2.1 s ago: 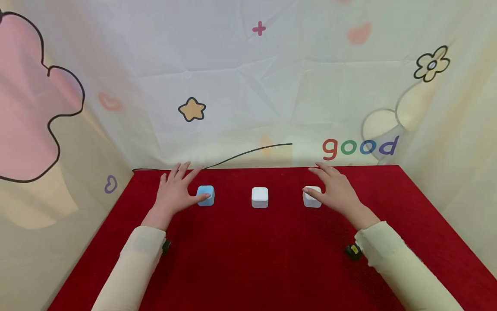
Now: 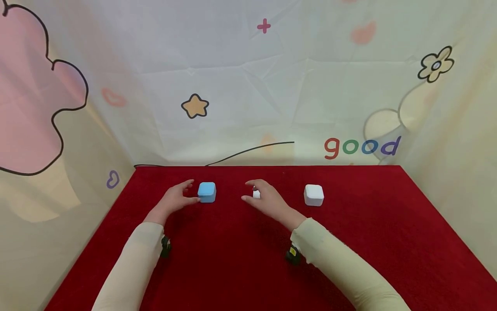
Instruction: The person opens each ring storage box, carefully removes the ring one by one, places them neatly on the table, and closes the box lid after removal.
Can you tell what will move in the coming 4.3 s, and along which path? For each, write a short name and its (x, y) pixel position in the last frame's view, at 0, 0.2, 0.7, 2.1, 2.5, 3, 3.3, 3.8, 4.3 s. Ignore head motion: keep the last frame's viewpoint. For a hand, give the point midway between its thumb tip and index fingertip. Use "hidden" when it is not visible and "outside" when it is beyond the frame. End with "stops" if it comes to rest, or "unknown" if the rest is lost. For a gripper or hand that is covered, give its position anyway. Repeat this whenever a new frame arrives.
right hand: (247, 188) (243, 189) (238, 186) (224, 183) (220, 186) stops

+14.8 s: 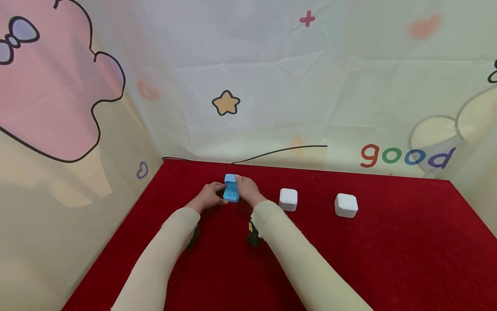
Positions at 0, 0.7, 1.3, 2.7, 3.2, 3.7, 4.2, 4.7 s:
right hand: (241, 176) (241, 175) (242, 176) (244, 179) (246, 181) (247, 184) (244, 188) (240, 189)

